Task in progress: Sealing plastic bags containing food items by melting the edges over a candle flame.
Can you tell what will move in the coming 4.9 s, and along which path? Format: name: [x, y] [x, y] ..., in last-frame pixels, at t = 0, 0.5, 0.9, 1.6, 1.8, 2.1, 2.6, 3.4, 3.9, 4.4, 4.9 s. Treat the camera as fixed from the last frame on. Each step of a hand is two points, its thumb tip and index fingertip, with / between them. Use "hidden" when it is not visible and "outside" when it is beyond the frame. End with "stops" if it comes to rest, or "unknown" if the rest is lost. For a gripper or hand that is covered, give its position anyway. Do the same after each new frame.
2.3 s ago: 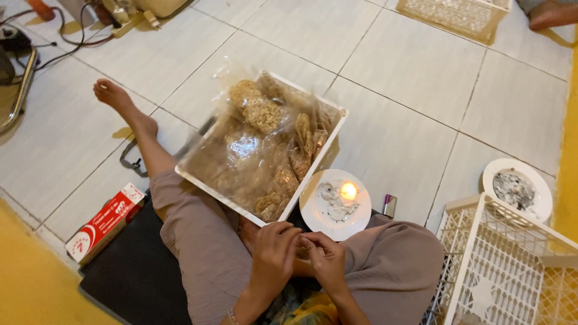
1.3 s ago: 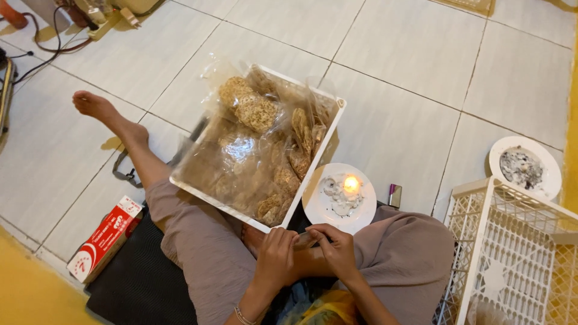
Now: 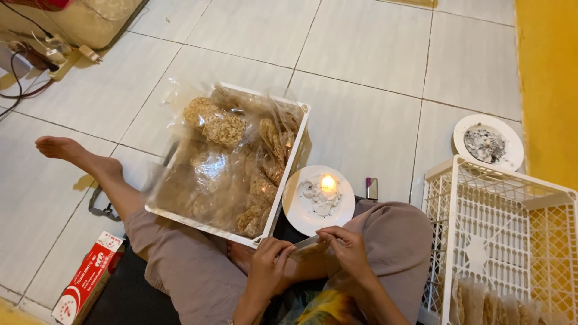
clear plastic bag of round crackers: [306, 249] [303, 250] [296, 252] [296, 253] [299, 254] [298, 257] [303, 263] [306, 261] [316, 258] [312, 261] [309, 257]
left hand: [292, 247]/[293, 248] [282, 248]/[284, 250] [275, 250]/[275, 258] [288, 252]/[293, 246] [291, 253]/[295, 251] [290, 255]/[294, 258] [295, 258]/[296, 261] [297, 258]/[300, 257] [303, 259]/[307, 257] [293, 263]/[297, 263] [300, 254]/[302, 246]
right hand: [321, 234]/[317, 233] [319, 236]/[315, 235] [313, 235]/[309, 235] [298, 243]/[293, 244] [299, 245]/[296, 246] [299, 248]/[296, 249] [305, 248]/[301, 252] [306, 249]/[302, 251] [327, 237]/[324, 239] [328, 237]/[323, 239] [312, 247]/[308, 248]

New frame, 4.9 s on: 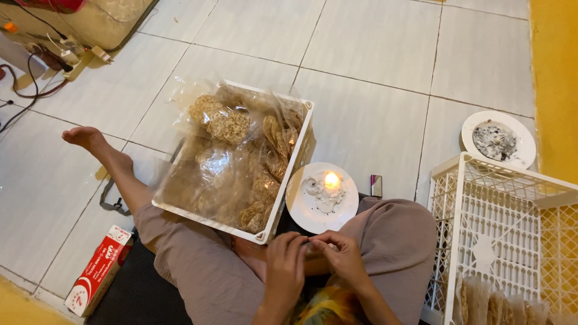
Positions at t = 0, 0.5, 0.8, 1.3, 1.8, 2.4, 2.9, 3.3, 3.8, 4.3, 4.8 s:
clear plastic bag of round crackers: [310, 250] [308, 253] [308, 251] [306, 258] [304, 250] [318, 247] [292, 251] [293, 252] [296, 255] [297, 255] [306, 254]
left hand: [301, 248]/[302, 239] [303, 250]/[303, 251] [302, 247]/[302, 251] [301, 254]/[302, 254] [298, 251]/[298, 258] [301, 250]/[301, 256] [268, 249]/[268, 248] [287, 244]/[289, 245] [289, 250]/[290, 251] [292, 249]/[293, 252] [286, 247]/[289, 249]
right hand: [313, 241]/[309, 242] [310, 240]/[305, 241] [316, 238]/[307, 234] [308, 244]/[301, 245] [311, 235]/[306, 235] [337, 226]/[333, 224] [312, 235]/[307, 234] [295, 242]/[290, 241] [298, 239]/[294, 244] [301, 245]/[295, 251] [318, 231]/[315, 238]

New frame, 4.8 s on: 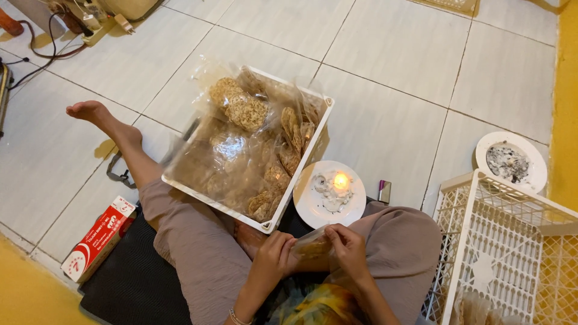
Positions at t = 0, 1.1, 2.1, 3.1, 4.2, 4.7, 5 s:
clear plastic bag of round crackers: [312, 250] [316, 242] [319, 225] [325, 211] stops
left hand: [292, 241]/[295, 243] [297, 218]/[302, 224] [303, 196]/[308, 203] [305, 185]/[309, 193] [310, 183]/[314, 189] [314, 182]/[317, 188] [309, 185]/[313, 192]
right hand: [326, 229]/[322, 236] [334, 214]/[328, 221] [337, 199]/[334, 200] [340, 189]/[336, 191] stops

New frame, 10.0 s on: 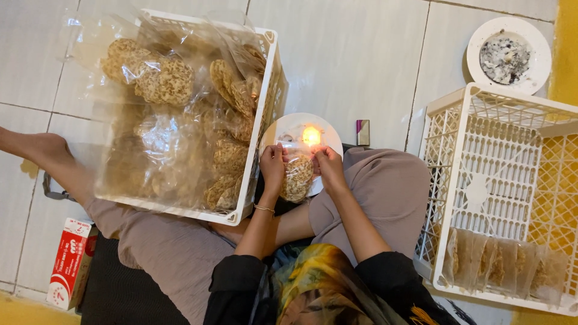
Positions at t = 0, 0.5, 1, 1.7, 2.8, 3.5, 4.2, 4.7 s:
clear plastic bag of round crackers: [297, 174] [295, 171] [294, 172] [296, 169] [302, 169] [298, 179] [289, 189] [293, 190]
left hand: [280, 144]/[286, 152] [276, 144]/[281, 152] [274, 144]/[279, 151] [276, 141]/[282, 149] [284, 141]/[288, 150] [276, 150]/[283, 158] [269, 160]/[276, 166] [275, 160]/[283, 167]
right hand: [315, 152]/[312, 153] [312, 149]/[310, 152] [310, 149]/[307, 152] [312, 145]/[310, 151] [319, 145]/[317, 148] [314, 155]/[312, 158] [302, 163]/[304, 167] [302, 164]/[305, 163]

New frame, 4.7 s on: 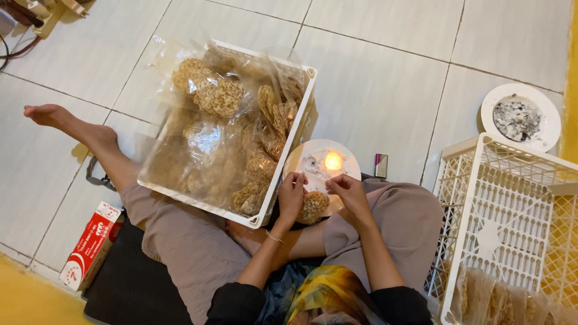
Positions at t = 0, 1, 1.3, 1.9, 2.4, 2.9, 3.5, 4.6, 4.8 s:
clear plastic bag of round crackers: [312, 203] [319, 203] [320, 200] [316, 195] [315, 191] [315, 189] [316, 192] [318, 190] [320, 190]
left hand: [300, 174]/[306, 181] [308, 173]/[312, 183] [308, 171]/[312, 181] [304, 165]/[310, 174] [307, 161]/[309, 170] [306, 157]/[309, 167] [306, 157]/[308, 168] [309, 159]/[310, 166] [310, 159]/[312, 167]
right hand: [324, 179]/[326, 180] [333, 187]/[337, 169] [333, 185]/[338, 169] [333, 178]/[333, 175] [335, 175]/[335, 177] [335, 171]/[336, 176] [335, 169]/[337, 174] [339, 168]/[340, 173] [341, 169]/[341, 174]

